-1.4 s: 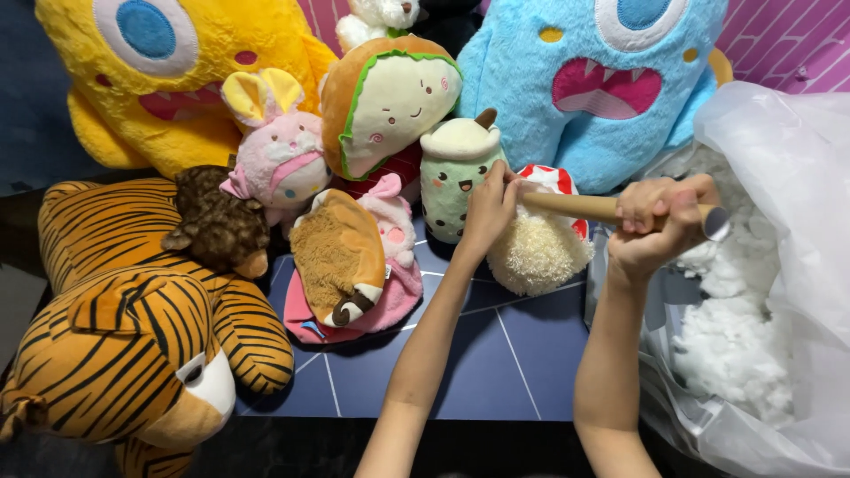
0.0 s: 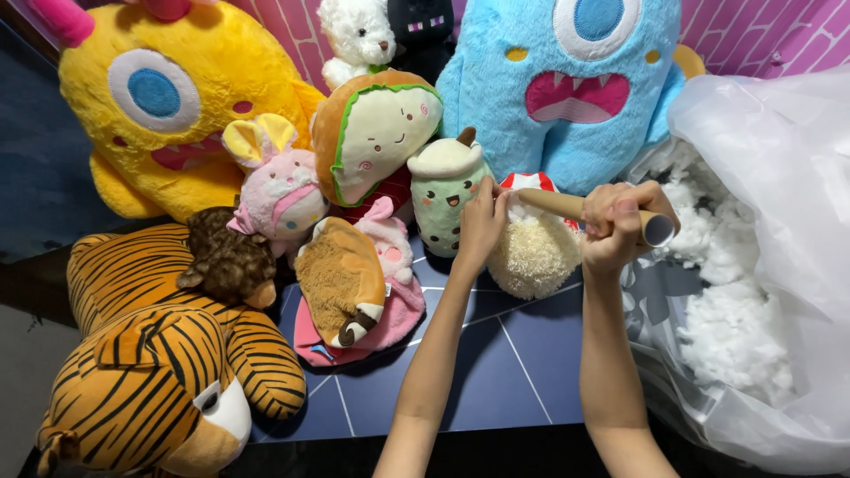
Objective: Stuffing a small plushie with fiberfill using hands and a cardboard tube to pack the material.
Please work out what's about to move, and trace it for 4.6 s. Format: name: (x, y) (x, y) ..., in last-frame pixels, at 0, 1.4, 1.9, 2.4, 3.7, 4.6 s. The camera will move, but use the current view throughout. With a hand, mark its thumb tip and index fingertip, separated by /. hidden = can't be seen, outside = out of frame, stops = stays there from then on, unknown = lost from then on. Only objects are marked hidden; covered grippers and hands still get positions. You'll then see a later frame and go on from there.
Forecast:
brown cardboard tube: (587, 211) (545, 206) (583, 211) (555, 206) (562, 226) (556, 222)
left hand: (507, 193)/(500, 197) (506, 194)/(501, 198) (512, 203)/(504, 203) (496, 210)/(499, 209) (509, 217)/(509, 217) (509, 223)/(507, 223)
right hand: (633, 193)/(613, 229) (546, 179)/(541, 206) (627, 178)/(611, 204) (580, 171)/(571, 202) (569, 197)/(563, 225) (560, 199)/(555, 224)

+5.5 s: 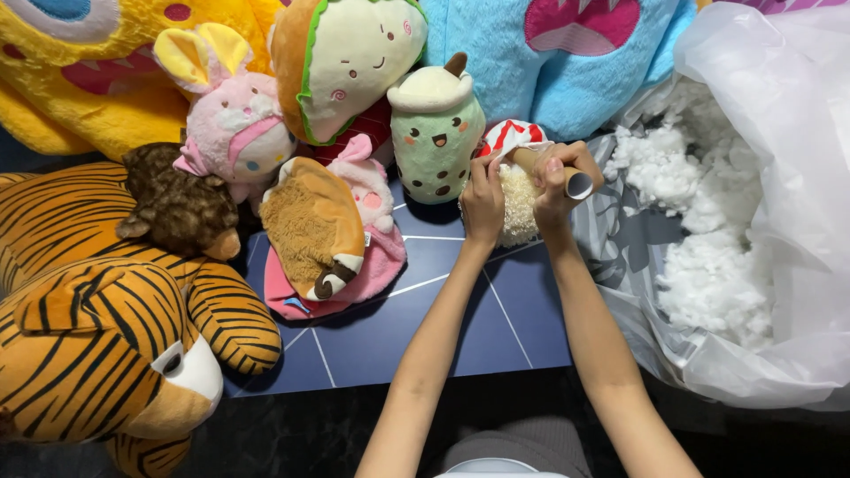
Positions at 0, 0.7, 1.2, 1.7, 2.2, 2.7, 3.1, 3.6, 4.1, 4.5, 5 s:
brown cardboard tube: (547, 170) (547, 161) (658, 162) (582, 191) (569, 198) (567, 204) stops
red-and-white popcorn plushie: (515, 189) (516, 186) (530, 184) stops
left hand: (497, 164)/(495, 163) (496, 160)/(495, 159) (496, 161)/(493, 154) (496, 156)/(495, 155) (496, 153)/(496, 152) (503, 152)/(501, 147) (500, 149)/(509, 148) (506, 155)/(513, 151) (506, 158)/(513, 155) (496, 149)/(504, 137) (501, 154)/(506, 126)
right hand: (553, 151)/(544, 175) (555, 133)/(545, 160) (719, 160)/(706, 164) (560, 213)/(575, 198) (546, 254)/(563, 217) (616, 179)/(628, 153) (620, 171)/(618, 167) (612, 167)/(628, 144) (642, 172)/(633, 166) (624, 173)/(630, 156) (624, 177)/(625, 164)

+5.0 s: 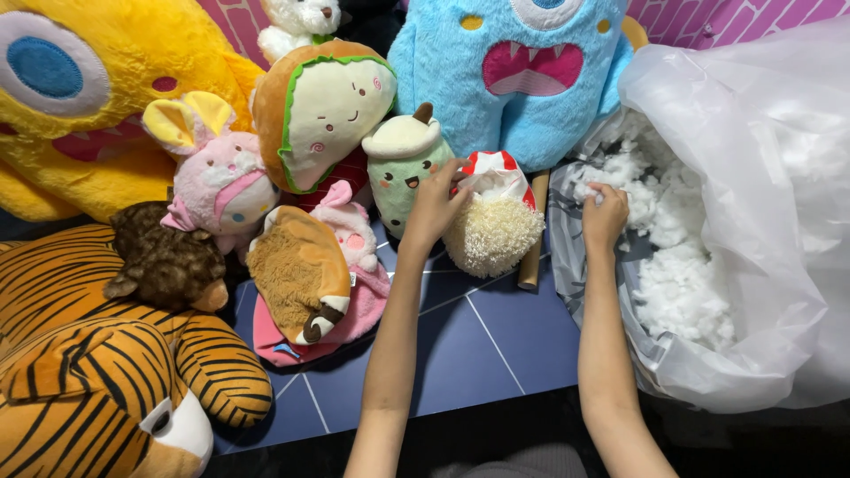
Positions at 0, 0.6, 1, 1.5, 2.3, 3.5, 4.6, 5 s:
left hand: (467, 189)/(469, 163) (239, 419)/(208, 330) (245, 324)/(234, 260) (298, 310)/(297, 247) (481, 182)/(469, 195) (474, 197)/(483, 173) (475, 190)/(492, 161) (475, 188)/(493, 160)
right hand: (591, 200)/(590, 188) (591, 193)/(590, 181) (588, 195)/(589, 183) (587, 196)/(586, 185) (614, 186)/(623, 174) (594, 189)/(607, 179) (600, 198)/(591, 182) (595, 184)/(596, 178)

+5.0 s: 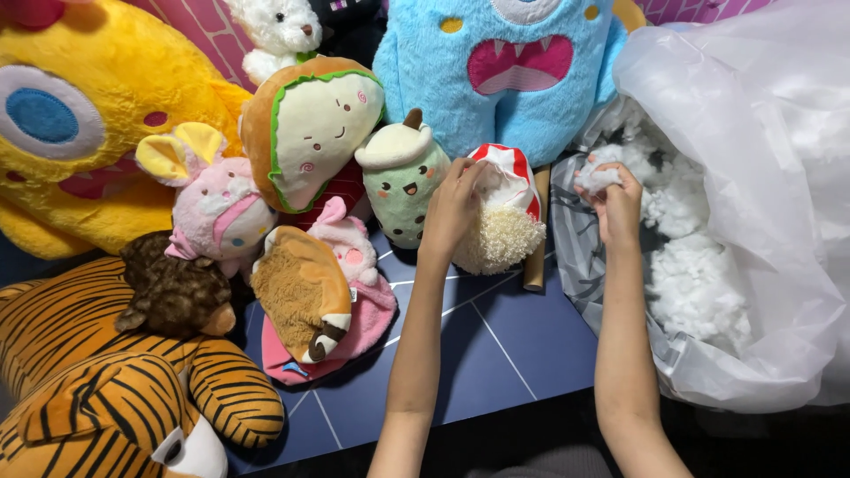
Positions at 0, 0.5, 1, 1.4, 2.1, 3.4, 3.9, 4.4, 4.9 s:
white fiberfill clump: (599, 173) (605, 174) (607, 168) (590, 167) (587, 157) hidden hidden hidden hidden
white fiberfill clump: hidden hidden hidden hidden hidden hidden (588, 177) (588, 167) (519, 161)
left hand: (469, 194)/(486, 164) (468, 196)/(484, 166) (467, 198)/(481, 167) (468, 198)/(480, 168) (470, 197)/(481, 166) (485, 188)/(488, 173) (471, 194)/(479, 184) stops
right hand: (597, 178)/(597, 171) (614, 170)/(623, 153) (611, 167)/(614, 163) (599, 169)/(602, 147) (594, 172)/(603, 145) (493, 188)/(490, 186) (563, 202)/(569, 179) (581, 175)/(584, 154) (526, 163)/(540, 131)

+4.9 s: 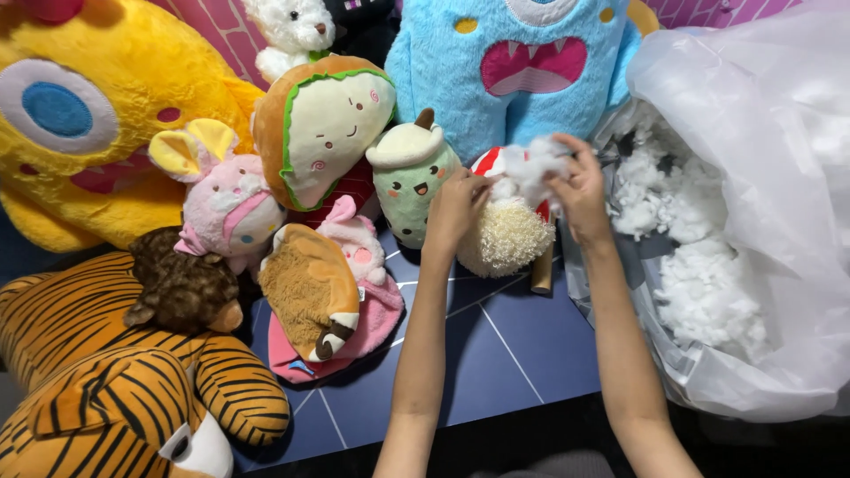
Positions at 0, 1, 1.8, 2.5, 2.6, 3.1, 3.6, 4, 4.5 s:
brown cardboard tube: (545, 244) (545, 244) (547, 238) (603, 228) (605, 233) (524, 196) (525, 194) (537, 199) (517, 193)
white fiberfill clump: (534, 166) (500, 183) (502, 185) (502, 185) (502, 185) hidden hidden hidden hidden
right hand: (541, 167)/(555, 136) (498, 195)/(502, 199) (563, 286)/(546, 275) (680, 218)/(663, 242) (713, 228)/(685, 247) (558, 160)/(555, 192) (549, 150)/(550, 185) (597, 159)/(592, 192) (546, 154)/(548, 183)

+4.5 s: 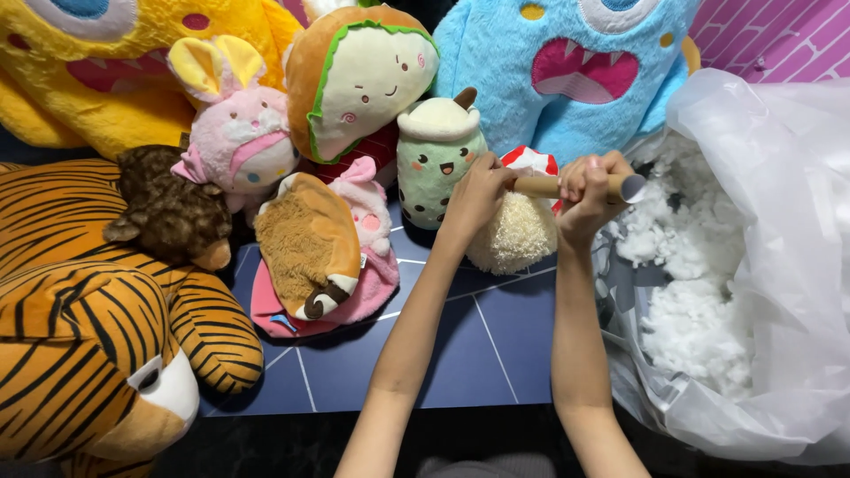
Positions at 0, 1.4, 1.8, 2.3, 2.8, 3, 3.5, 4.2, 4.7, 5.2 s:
brown cardboard tube: (574, 187) (630, 194) (594, 192) (613, 186) (839, 224) (715, 230) (632, 236) (585, 251) stops
white fiberfill clump: hidden hidden hidden hidden hidden hidden hidden (626, 210) (623, 201) (538, 167)
right hand: (594, 157)/(587, 186) (642, 184)/(624, 211) (572, 177)/(564, 203) (573, 163)/(568, 194) (696, 209)/(684, 222) (611, 199)/(596, 217) (565, 277)/(562, 246) (602, 237)/(598, 226) (624, 211)/(639, 199) (551, 183)/(541, 160)

